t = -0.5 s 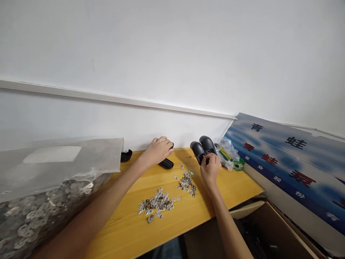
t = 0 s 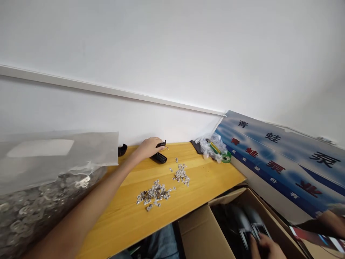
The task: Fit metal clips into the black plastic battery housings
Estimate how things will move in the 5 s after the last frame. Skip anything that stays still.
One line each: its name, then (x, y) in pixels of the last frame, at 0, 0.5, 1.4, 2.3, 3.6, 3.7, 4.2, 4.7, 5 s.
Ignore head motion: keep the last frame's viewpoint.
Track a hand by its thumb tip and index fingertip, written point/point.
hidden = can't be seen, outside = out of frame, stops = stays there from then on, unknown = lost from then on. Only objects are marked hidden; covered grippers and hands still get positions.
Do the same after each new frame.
black plastic battery housing: (161, 145) (165, 141) (133, 152) (139, 151) (135, 151) (136, 150) (140, 149) (143, 148) (144, 148)
small metal clip: hidden hidden hidden (169, 167) (144, 159) (143, 159) (145, 161) hidden hidden
left hand: (165, 147)/(161, 148) (161, 128)/(160, 132) (139, 152)/(136, 153) (146, 159)/(143, 153) (144, 161)/(136, 149) (144, 161)/(136, 148) (146, 162)/(143, 151) (148, 162)/(146, 153) (149, 163)/(147, 153)

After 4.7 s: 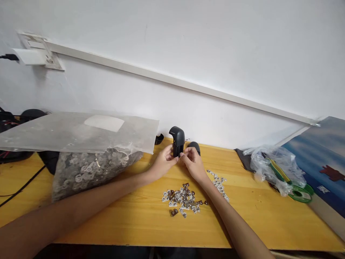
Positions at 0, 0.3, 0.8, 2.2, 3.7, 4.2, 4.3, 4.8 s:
black plastic battery housing: (178, 141) (179, 142) (180, 142) (174, 143) (175, 144) (199, 140) (215, 137) (215, 153)
left hand: (181, 157)/(180, 147) (182, 159)/(181, 148) (182, 160)/(181, 148) (179, 154)/(179, 156) (178, 152)/(179, 156) (179, 155)/(181, 151) (178, 154)/(180, 151) (177, 155)/(180, 156)
right hand: (181, 153)/(183, 153) (186, 158)/(184, 155) (184, 159)/(184, 159) (186, 157)/(182, 156) (186, 154)/(184, 149) (194, 150)/(200, 139) (206, 147)/(215, 138) (211, 156)/(215, 157)

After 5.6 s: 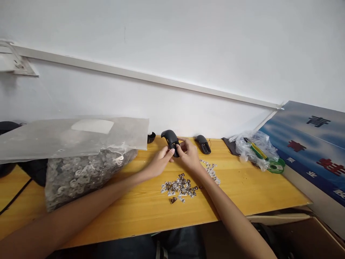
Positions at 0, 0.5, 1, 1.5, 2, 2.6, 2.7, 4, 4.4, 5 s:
small metal clip: hidden (180, 175) (179, 159) (176, 153) (176, 151) hidden hidden hidden hidden hidden
right hand: (178, 145)/(177, 139) (183, 177)/(177, 174) (181, 161)/(182, 162) (176, 153)/(175, 154) (176, 151)/(178, 149) (180, 154)/(182, 156) (180, 154)/(182, 156) (178, 151)/(174, 152) (179, 151)/(177, 155) (178, 150)/(174, 154)

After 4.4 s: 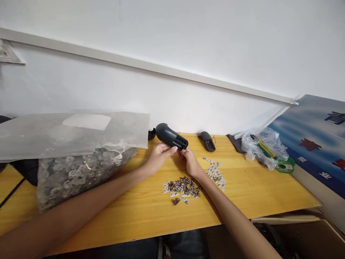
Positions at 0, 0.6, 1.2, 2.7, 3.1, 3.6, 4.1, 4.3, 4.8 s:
black plastic battery housing: (171, 137) (171, 136) (172, 136) (207, 138) (211, 143) stops
black plastic battery housing: (151, 134) (151, 134) (151, 134) (157, 133) (182, 142) (175, 138) (173, 140) (171, 139) (172, 137)
small metal clip: hidden hidden hidden hidden hidden hidden (183, 184) (184, 174) (172, 153)
left hand: (179, 147)/(177, 150) (178, 148)/(177, 149) (177, 148)/(174, 151) (155, 143)/(163, 136) (177, 137)/(174, 125) (175, 147)/(175, 143) (172, 145)/(173, 144) stops
right hand: (182, 149)/(180, 153) (181, 148)/(176, 151) (177, 146)/(183, 138) (197, 140)/(206, 129) (180, 149)/(176, 145) (178, 144)/(179, 144) (189, 185)/(184, 185) (185, 171)/(183, 172) (175, 152)/(173, 154)

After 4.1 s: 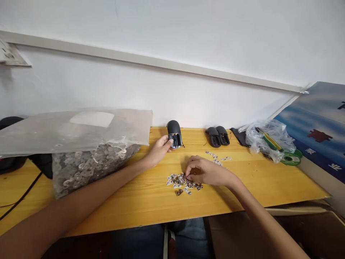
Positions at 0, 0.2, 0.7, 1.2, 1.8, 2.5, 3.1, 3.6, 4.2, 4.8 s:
black plastic battery housing: (175, 135) (173, 133) (174, 132) (174, 132) (176, 130) (174, 132) (178, 133) (174, 131) (170, 132) (168, 131)
small metal clip: (186, 177) (187, 168) (175, 147) (178, 145) (177, 144) hidden hidden hidden hidden hidden
left hand: (174, 140)/(176, 139) (174, 139)/(175, 138) (175, 139)/(176, 137) (178, 144)/(177, 137) stops
right hand: (192, 178)/(187, 178) (188, 164)/(186, 166) (177, 147)/(175, 148) (179, 145)/(178, 141) (179, 148)/(176, 146) (178, 149)/(176, 145) (183, 147)/(180, 145) (186, 142)/(186, 143) (182, 144)/(178, 142) (184, 143)/(176, 139)

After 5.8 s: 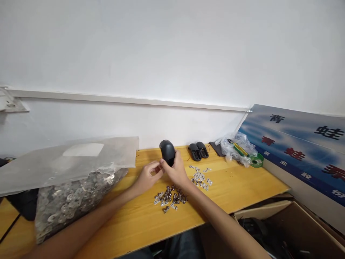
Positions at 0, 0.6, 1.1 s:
black plastic battery housing: (168, 153) (194, 146) (202, 142)
right hand: (164, 158)/(170, 151) (190, 150)/(197, 147) (200, 145)/(207, 144)

